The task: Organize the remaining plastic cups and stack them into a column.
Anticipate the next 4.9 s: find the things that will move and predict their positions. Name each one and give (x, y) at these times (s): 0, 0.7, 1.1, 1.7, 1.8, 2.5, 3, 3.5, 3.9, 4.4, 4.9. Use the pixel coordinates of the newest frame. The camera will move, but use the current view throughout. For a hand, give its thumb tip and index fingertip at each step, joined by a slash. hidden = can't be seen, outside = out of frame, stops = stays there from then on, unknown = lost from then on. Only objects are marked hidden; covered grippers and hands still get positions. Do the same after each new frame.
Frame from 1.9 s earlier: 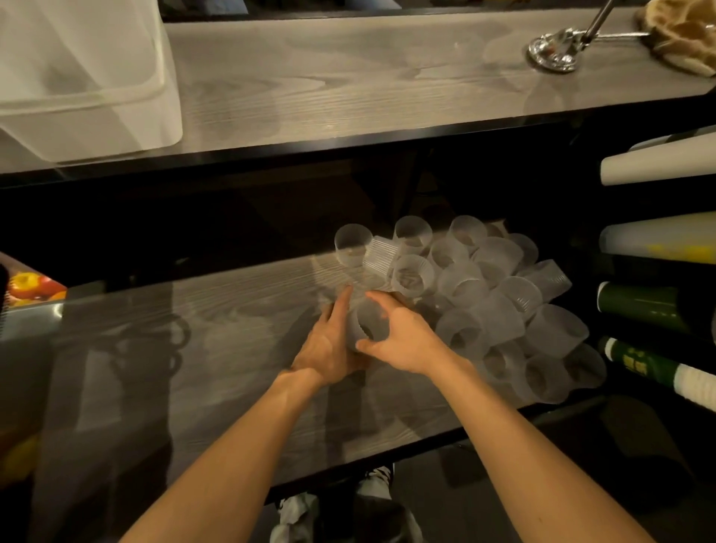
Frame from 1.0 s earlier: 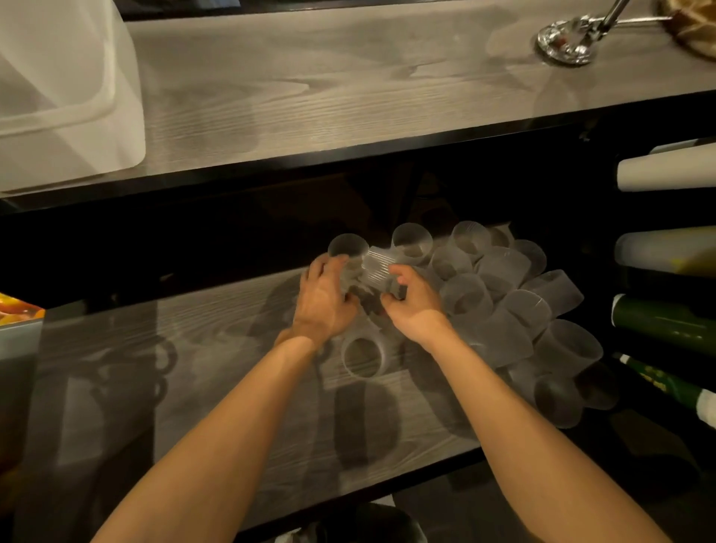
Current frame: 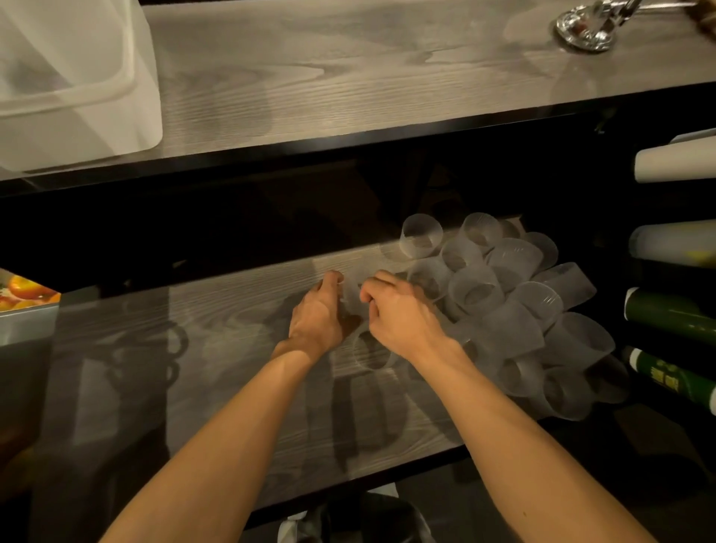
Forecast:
translucent plastic cup: (351, 300) (377, 279) (431, 272) (403, 283) (399, 282) (380, 336) hidden hidden hidden hidden hidden
translucent plastic cup: (360, 294) (378, 267) (434, 262) (407, 275) (401, 275) (381, 330) (375, 333) stops
translucent plastic cup: (511, 329) (511, 329) (511, 329) (511, 329) (511, 329) (511, 329) (511, 329) (519, 336) (493, 336) (465, 346) (481, 343)
translucent plastic cup: (473, 344) (473, 344) (473, 344) (473, 344) (473, 344) (473, 344) (473, 344) (468, 343) (462, 349) (460, 355) hidden
left hand: (360, 321)/(341, 281) (361, 267)/(361, 251) (415, 263)/(418, 245) (391, 263)/(389, 253) (383, 253)/(386, 251) (370, 311)/(370, 296) (495, 377)/(469, 316) (480, 365)/(463, 310) (468, 392)/(453, 301) (448, 384)/(440, 313) (473, 353)/(455, 333)
right hand: (379, 304)/(366, 303) (400, 279)/(404, 260) (453, 281)/(456, 264) (426, 278)/(435, 264) (427, 270)/(420, 272) (410, 340)/(411, 327) (544, 335)/(552, 330) (533, 354)/(532, 352) (496, 364)/(500, 369) (466, 375)/(466, 373) (498, 362)/(521, 335)

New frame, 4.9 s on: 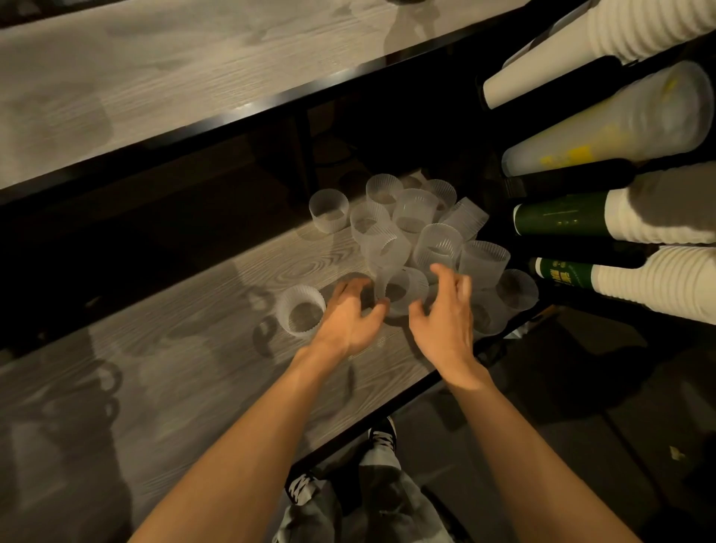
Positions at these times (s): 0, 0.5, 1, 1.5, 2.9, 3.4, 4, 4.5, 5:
translucent plastic cup: (437, 249) (437, 249) (437, 249) (437, 249) (432, 243) (434, 253) (432, 252) (430, 258) (428, 265)
translucent plastic cup: (401, 291) (395, 298) (393, 306) stops
translucent plastic cup: (386, 249) (386, 249) (389, 250) (386, 248) hidden hidden hidden (366, 258) (366, 258)
left hand: (389, 301)/(376, 289) (379, 290)/(377, 296) (362, 259)/(356, 237) (371, 260)/(364, 237) (432, 225)/(413, 236) (423, 231)/(419, 243) (433, 272)/(418, 232) (432, 270)/(416, 228) (406, 217)/(395, 190)
right hand: (415, 302)/(428, 272) (421, 294)/(420, 267) (402, 268)/(404, 228) (406, 275)/(408, 235) (448, 247)/(447, 252) (460, 240)/(453, 264) (446, 271)/(453, 246) (445, 279)/(453, 250) (444, 236)/(443, 209)

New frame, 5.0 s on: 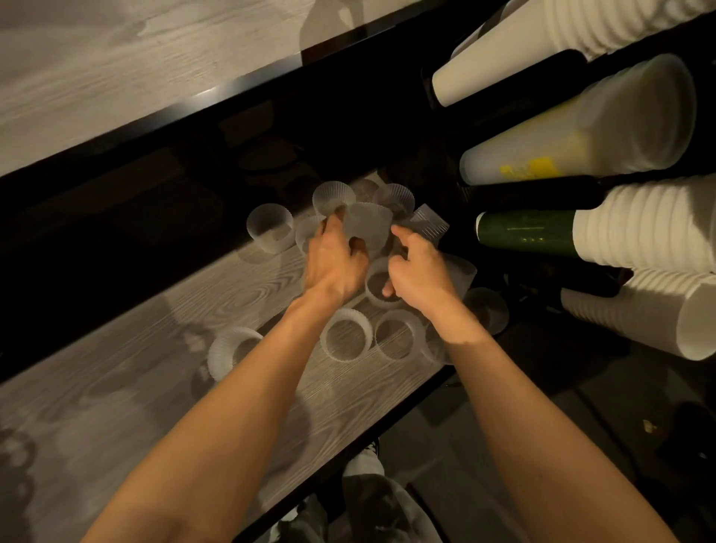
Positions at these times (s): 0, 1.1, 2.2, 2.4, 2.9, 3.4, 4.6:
translucent plastic cup: (367, 226) (365, 226) (361, 240) stops
translucent plastic cup: (426, 225) (426, 225) (426, 223) (421, 228) (416, 213) (413, 235) (413, 234)
translucent plastic cup: (458, 274) (458, 274) (458, 274) (458, 274) (458, 274) (458, 274) (441, 279)
left hand: (355, 238)/(341, 205) (352, 244)/(345, 229) (396, 241)/(390, 210) (426, 254)/(411, 210) (410, 211)/(386, 197) (401, 221)/(391, 214) (429, 275)/(426, 246)
right hand: (398, 259)/(397, 225) (380, 254)/(385, 237) (429, 244)/(434, 222) (435, 255)/(440, 224) (451, 246)/(444, 221) (455, 244)/(449, 227) (473, 288)/(464, 283)

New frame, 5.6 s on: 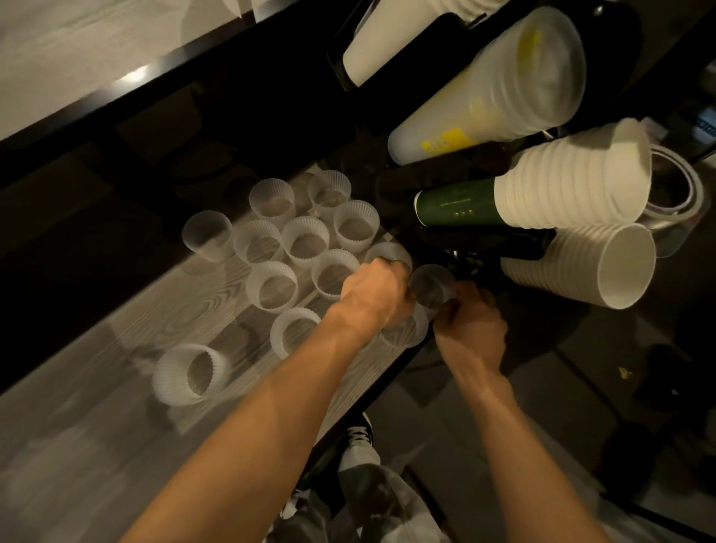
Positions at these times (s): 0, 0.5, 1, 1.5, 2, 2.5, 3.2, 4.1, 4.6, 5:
translucent plastic cup: (432, 288) (432, 288) (435, 279) (408, 329) (399, 328) (401, 263) (388, 280) (336, 261) (337, 274) (347, 213)
left hand: (404, 284)/(399, 284) (408, 295)/(395, 287) (422, 264)/(412, 266) (384, 306)/(384, 308) (374, 312)/(374, 308) (373, 250)/(375, 251) (364, 279)/(361, 276) (318, 257)/(313, 249) (320, 282)/(315, 267) (322, 210)/(319, 209)
right hand: (448, 307)/(452, 292) (443, 312)/(427, 300) (452, 287)/(459, 267) (429, 332)/(427, 318) (416, 326)/(415, 312) (426, 272)/(430, 241) (405, 290)/(410, 258) (357, 270)/(349, 250) (354, 288)/(358, 252) (367, 226)/(376, 186)

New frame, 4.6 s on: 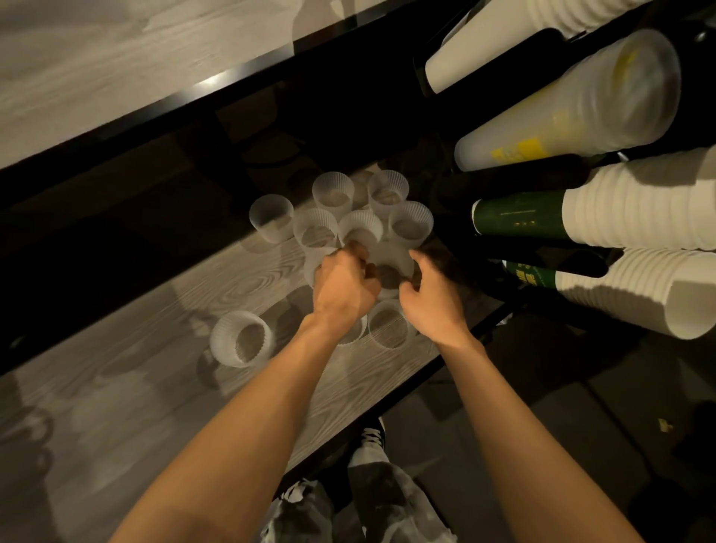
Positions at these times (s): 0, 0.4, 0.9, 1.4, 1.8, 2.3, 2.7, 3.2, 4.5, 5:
translucent plastic cup: (390, 266) (411, 210) (409, 238) (406, 185) (389, 176) (384, 185) (336, 152) (327, 167) (279, 194) (304, 209)
left hand: (371, 273)/(368, 259) (387, 204)/(384, 202) (397, 247)/(386, 225) (382, 186)/(380, 181) (374, 185)/(364, 173) (371, 187)/(360, 173) (317, 156)/(316, 144) (308, 174)/(303, 160) (244, 194)/(250, 187) (276, 206)/(282, 194)
right hand: (403, 283)/(410, 250) (427, 225)/(440, 188) (419, 257)/(425, 225) (414, 205)/(431, 161) (398, 204)/(409, 157) (388, 201)/(403, 165) (338, 172)/(357, 137) (331, 180)/(347, 144) (304, 181)/(300, 169) (326, 205)/(322, 192)

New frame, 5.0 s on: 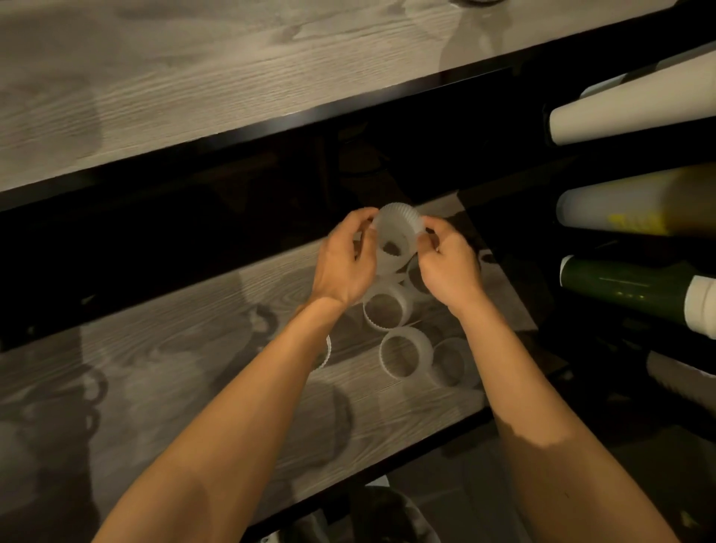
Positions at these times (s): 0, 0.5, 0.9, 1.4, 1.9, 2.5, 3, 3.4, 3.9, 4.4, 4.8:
translucent plastic cup: (396, 232) (451, 229) (448, 260) (474, 260) (496, 334) (483, 357) (462, 286) (390, 278) (367, 263) (389, 272) (392, 265)
left hand: (371, 224)/(377, 212) (420, 218)/(425, 206) (431, 252)/(427, 233) (462, 296)/(455, 229) (476, 370)/(486, 305) (463, 385)/(473, 325) (444, 333)/(451, 257) (390, 319)/(378, 255) (365, 303)/(351, 238) (378, 310)/(370, 253) (385, 305)/(369, 242)
right hand: (420, 233)/(415, 218) (485, 228)/(476, 215) (476, 265)/(473, 249) (470, 298)/(498, 247) (490, 372)/(510, 330) (479, 396)/(497, 349) (460, 327)/(481, 279) (395, 314)/(412, 268) (376, 298)/(387, 257) (393, 308)/(405, 274) (396, 302)/(412, 259)

